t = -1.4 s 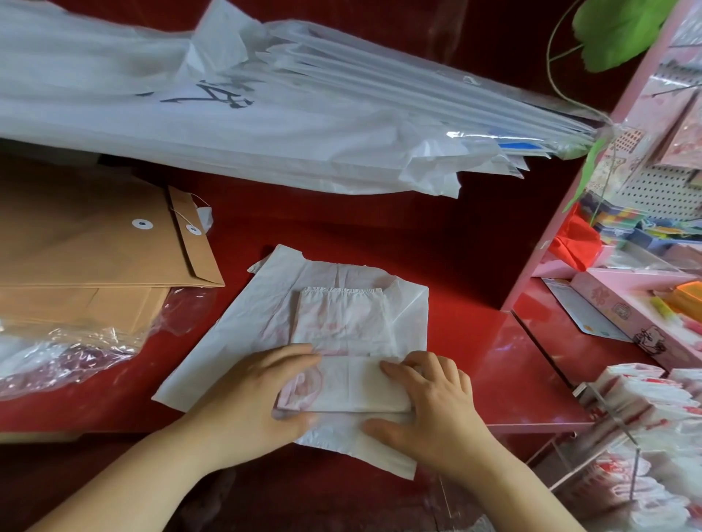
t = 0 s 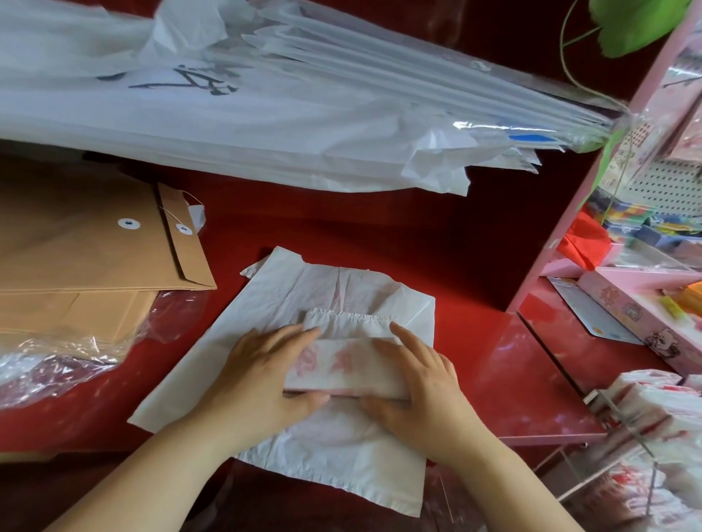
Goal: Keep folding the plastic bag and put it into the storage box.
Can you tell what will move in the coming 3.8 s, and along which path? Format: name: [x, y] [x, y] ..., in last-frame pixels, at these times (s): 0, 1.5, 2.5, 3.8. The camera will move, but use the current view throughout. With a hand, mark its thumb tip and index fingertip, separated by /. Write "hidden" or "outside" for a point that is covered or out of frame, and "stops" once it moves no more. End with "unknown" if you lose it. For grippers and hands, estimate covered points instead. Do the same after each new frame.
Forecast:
white plastic bag with faint pink print: [346, 362] [379, 361] [387, 364] outside
left hand: [321, 399]/[328, 310] [334, 361]/[341, 332] [359, 363]/[365, 363] outside
right hand: [373, 405]/[363, 323] [424, 367]/[421, 346] [424, 365]/[410, 364] outside

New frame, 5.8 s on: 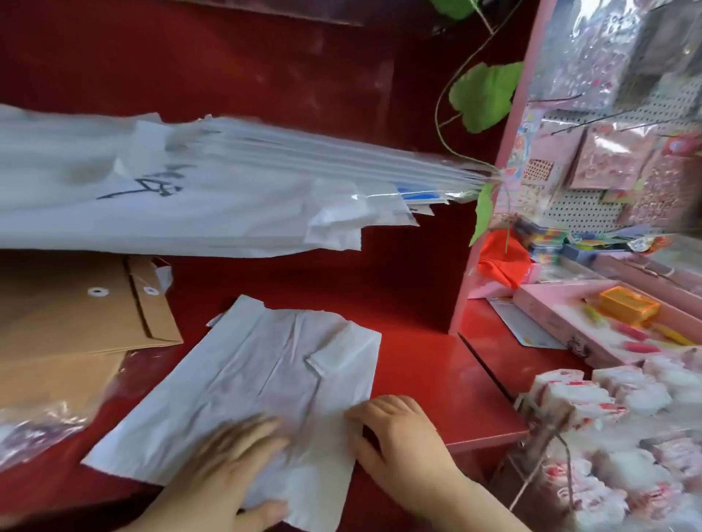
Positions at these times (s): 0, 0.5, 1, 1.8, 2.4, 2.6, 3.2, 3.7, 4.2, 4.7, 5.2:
white plastic bag with bold red lettering: [263, 395] [256, 411] [220, 419] [279, 428] [230, 428] [207, 423] [244, 395] [252, 385] [275, 390] [260, 382] [281, 409]
left hand: [287, 478]/[292, 403] [223, 450]/[234, 429] [127, 484]/[152, 390] unknown
right hand: [346, 441]/[337, 440] [369, 362]/[367, 354] [342, 334]/[338, 299] [354, 308]/[360, 301] [322, 512]/[288, 455] [314, 433]/[324, 442] [312, 355]/[312, 364] [346, 349]/[348, 348] [353, 337]/[348, 335] [239, 387]/[265, 351] [326, 344]/[329, 324]

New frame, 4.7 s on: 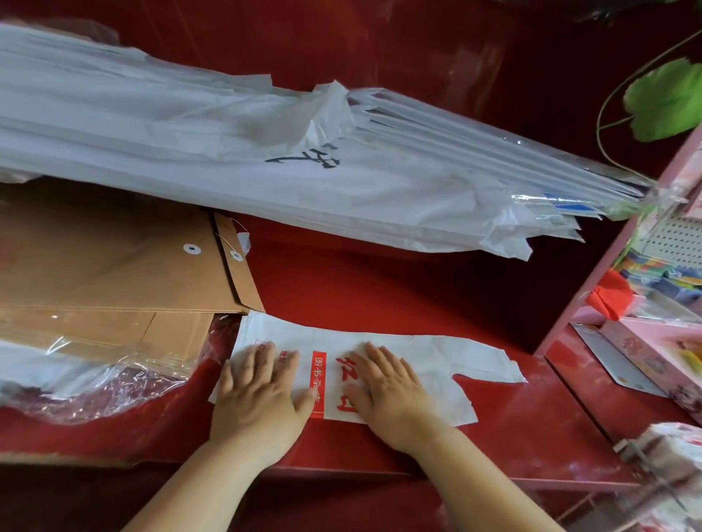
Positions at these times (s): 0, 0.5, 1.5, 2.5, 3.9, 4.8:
white plastic bag with bold red lettering: [356, 373] [376, 406] [399, 393] [382, 408] [380, 389] [388, 408]
left hand: [316, 372]/[296, 333] [333, 393]/[321, 336] [387, 504]/[392, 392] [321, 465]/[351, 478] [367, 484]/[358, 439] [335, 413]/[340, 404]
right hand: [335, 374]/[352, 339] [418, 345]/[418, 324] [428, 484]/[424, 426] [420, 462]/[407, 455] [393, 494]/[392, 427] [434, 422]/[433, 423]

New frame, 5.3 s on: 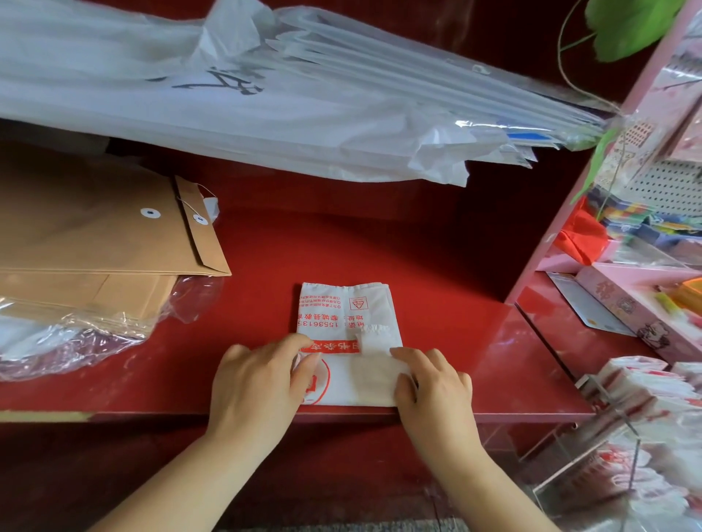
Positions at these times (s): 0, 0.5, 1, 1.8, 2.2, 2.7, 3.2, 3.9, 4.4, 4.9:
white plastic bag with bold red lettering: [349, 351] [348, 357] [352, 361] [349, 362] [352, 376] [345, 371] [352, 401] [492, 396] outside outside
left hand: [315, 356]/[307, 353] [313, 430]/[330, 388] [306, 375]/[319, 372] [321, 440]/[319, 366] [302, 398]/[317, 385] [301, 336]/[294, 319] [311, 448]/[335, 382] [462, 394]/[469, 384] [700, 328]/outside outside
right hand: [405, 378]/[386, 360] [377, 421]/[378, 369] [397, 389]/[387, 395] [373, 417]/[378, 367] [405, 395]/[394, 384] [399, 371]/[391, 361] [379, 416]/[390, 386] [517, 396]/[519, 393] outside outside

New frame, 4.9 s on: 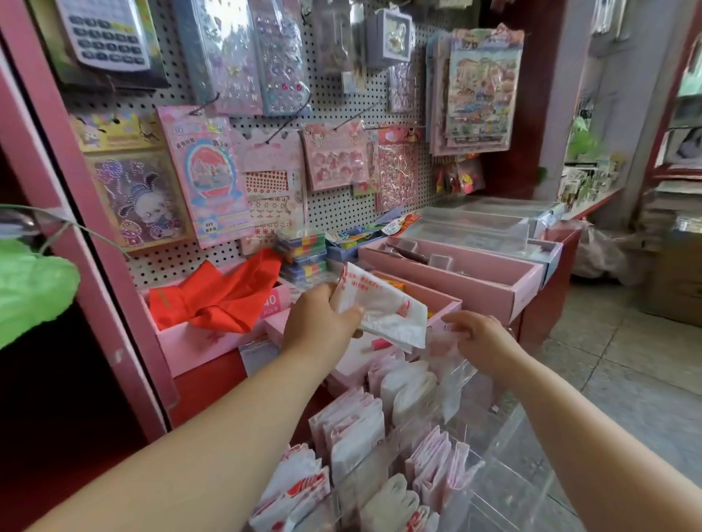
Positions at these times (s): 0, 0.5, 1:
white plastic bag with faint pink print: [443, 347] [452, 364] [455, 361]
white plastic bag with bold red lettering: [382, 308] [437, 311] [449, 326]
left hand: [357, 305]/[357, 300] [423, 302]/[426, 294] [437, 322]/[440, 317]
right hand: [468, 334]/[439, 317] [469, 347]/[450, 346] [467, 345]/[461, 340]

